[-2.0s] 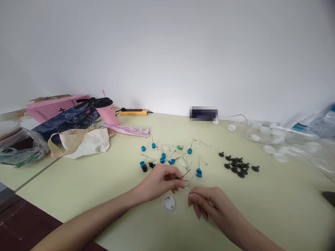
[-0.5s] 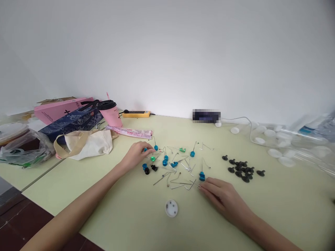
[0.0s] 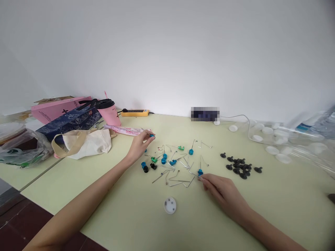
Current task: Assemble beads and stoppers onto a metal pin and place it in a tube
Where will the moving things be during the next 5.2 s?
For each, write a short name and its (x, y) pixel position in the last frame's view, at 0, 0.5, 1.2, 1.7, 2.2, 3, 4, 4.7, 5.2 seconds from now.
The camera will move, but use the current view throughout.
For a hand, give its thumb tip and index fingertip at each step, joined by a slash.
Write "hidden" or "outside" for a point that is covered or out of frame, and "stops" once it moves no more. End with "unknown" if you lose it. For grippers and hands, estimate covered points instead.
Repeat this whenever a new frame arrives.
silver hex key: (197, 176) (199, 182) (194, 190) (198, 193) (193, 191) (194, 193) (201, 200) (193, 192) (191, 191)
blue bead piece with wire pin: (152, 136) (185, 176) (185, 190) (185, 192) (184, 193) (181, 194) hidden hidden hidden
left hand: (155, 136)/(156, 136) (188, 177)/(192, 175) (193, 185)/(192, 191) (186, 192)/(193, 192) (194, 186)/(192, 198) (191, 187)/(190, 197) (187, 191)/(192, 196) (185, 180)/(186, 189) (188, 183)/(185, 191)
right hand: (205, 179)/(206, 191) (209, 190)/(208, 199) (198, 193)/(202, 208) (205, 177)/(208, 215) (206, 199)/(200, 197) (199, 197)/(193, 194) (195, 187)/(204, 212) (198, 182)/(192, 207) (196, 198)/(201, 210)

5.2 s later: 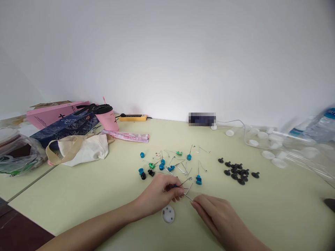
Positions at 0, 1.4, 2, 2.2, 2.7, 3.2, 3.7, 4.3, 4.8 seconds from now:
silver hex key: (189, 198) (194, 197) (190, 199) (188, 196) (200, 180) (201, 177) (199, 177) stops
blue bead piece with wire pin: hidden hidden (177, 189) (176, 188) (161, 181) (146, 175) (136, 160) stops
left hand: (186, 190)/(183, 199) (187, 192)/(186, 200) (186, 195)/(182, 202) (187, 195)/(183, 201) (178, 207)/(177, 210) (161, 177)/(158, 188) (146, 161)/(144, 162) (140, 161)/(139, 160) (163, 168)/(158, 166)
right hand: (194, 206)/(199, 219) (196, 185)/(197, 215) (193, 189)/(191, 214) (191, 200)/(189, 214) (205, 187)/(199, 187) (204, 182)/(200, 187) (203, 181)/(201, 188) stops

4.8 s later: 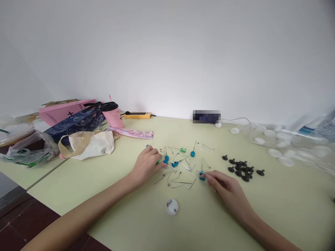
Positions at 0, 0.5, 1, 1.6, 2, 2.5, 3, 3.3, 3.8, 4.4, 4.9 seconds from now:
silver hex key: (201, 172) (201, 172) (199, 183) (197, 186) (196, 189) (194, 188) (198, 190) (195, 195) (193, 200) (193, 194) (195, 192)
blue bead piece with wire pin: (165, 162) (172, 161) (188, 181) (189, 184) (188, 185) (185, 189) (183, 193) (182, 195) (179, 197) (180, 193) (181, 192)
left hand: (166, 164)/(161, 162) (172, 159)/(177, 163) (192, 183)/(192, 180) (193, 185)/(189, 183) (195, 189)/(191, 190) (190, 184)/(190, 196) (192, 185)/(190, 197) (193, 187)/(188, 201) (192, 190)/(185, 203) (190, 186)/(186, 200) (190, 186)/(187, 198)
right hand: (206, 175)/(204, 183) (207, 174)/(208, 186) (206, 188)/(203, 196) (202, 189)/(205, 203) (199, 189)/(200, 203) (203, 189)/(197, 194) (202, 184)/(201, 209) (202, 203)/(198, 208) (200, 208)/(191, 199) (197, 199)/(195, 201) (197, 191)/(205, 210)

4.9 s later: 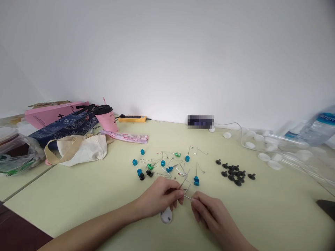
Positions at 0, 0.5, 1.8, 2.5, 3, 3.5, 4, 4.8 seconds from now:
silver hex key: (189, 198) (189, 195) (190, 202) (189, 200) (192, 189) (191, 193) (191, 191) (193, 191)
blue bead piece with wire pin: (175, 199) (176, 197) hidden hidden hidden (143, 162) (142, 165) (141, 169)
blue bead piece with wire pin: (163, 163) (163, 163) (163, 163) (163, 163) (163, 163) (163, 163) (164, 163) (183, 187)
left hand: (185, 192)/(181, 205) (186, 190)/(183, 204) (184, 200)/(189, 205) (185, 192)/(182, 204) (169, 211)/(171, 215) (152, 164)/(147, 165) (166, 167)/(164, 162) (186, 192)/(189, 190)
right hand: (192, 197)/(199, 216) (194, 201)/(200, 220) (194, 203)/(197, 220) (195, 207)/(198, 216) (199, 195)/(202, 206) (198, 197)/(198, 205) (198, 195)/(200, 205) (199, 198)/(195, 202)

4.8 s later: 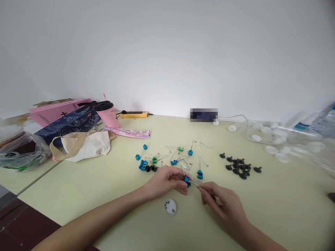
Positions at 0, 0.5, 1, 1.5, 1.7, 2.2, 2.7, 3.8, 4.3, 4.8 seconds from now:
silver hex key: (196, 185) (194, 185) (193, 186) (194, 191) (197, 197) (193, 189) (192, 194) (195, 196) (194, 202) (200, 178)
blue bead piece with wire pin: (187, 181) (187, 183) (187, 184) hidden hidden hidden (180, 197) hidden hidden (167, 178)
left hand: (189, 186)/(192, 183) (185, 185)/(187, 190) (189, 187)/(191, 190) (189, 183)/(183, 196) (186, 196)/(185, 200) (186, 182)/(182, 194) (191, 187)/(186, 202) (187, 192)/(188, 198) (187, 201)/(187, 202) (183, 180)/(178, 192)
right hand: (202, 191)/(199, 195) (200, 191)/(199, 199) (196, 185)/(197, 198) (204, 192)/(195, 191) (200, 182)/(197, 212) (204, 192)/(193, 189) (201, 206)/(192, 198) (197, 198)/(200, 217) (196, 188)/(197, 216) (218, 189)/(202, 177)

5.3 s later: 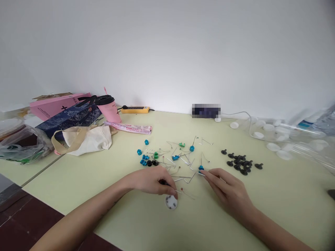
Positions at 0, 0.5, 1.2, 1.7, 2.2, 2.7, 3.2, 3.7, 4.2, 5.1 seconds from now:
silver hex key: (202, 174) (201, 175) (204, 171) (203, 175) (207, 173) (201, 181) (200, 185) (200, 189) (205, 181) (202, 190)
blue bead piece with wire pin: (163, 182) (151, 162) (139, 141) stops
green bead piece with wire pin: (182, 145) (182, 145) (186, 137) (202, 178) (204, 172) (198, 179) (197, 179) (194, 192) (192, 188) (189, 181)
left hand: (177, 194)/(180, 202) (164, 152)/(161, 151) (186, 139)/(184, 139) (207, 191)/(204, 176) (206, 177)/(207, 176) (201, 181)/(203, 181) (197, 184)/(200, 186) (204, 186)/(198, 197) (195, 181)/(199, 183) (194, 195)/(196, 191)
right hand: (211, 180)/(200, 172) (210, 179)/(199, 174) (211, 177)/(204, 178) (202, 178)/(200, 190) (203, 175)/(201, 189) (203, 185)/(201, 199) (204, 182)/(203, 198) (204, 198)/(198, 201) (212, 172)/(215, 197) (202, 182)/(206, 208)

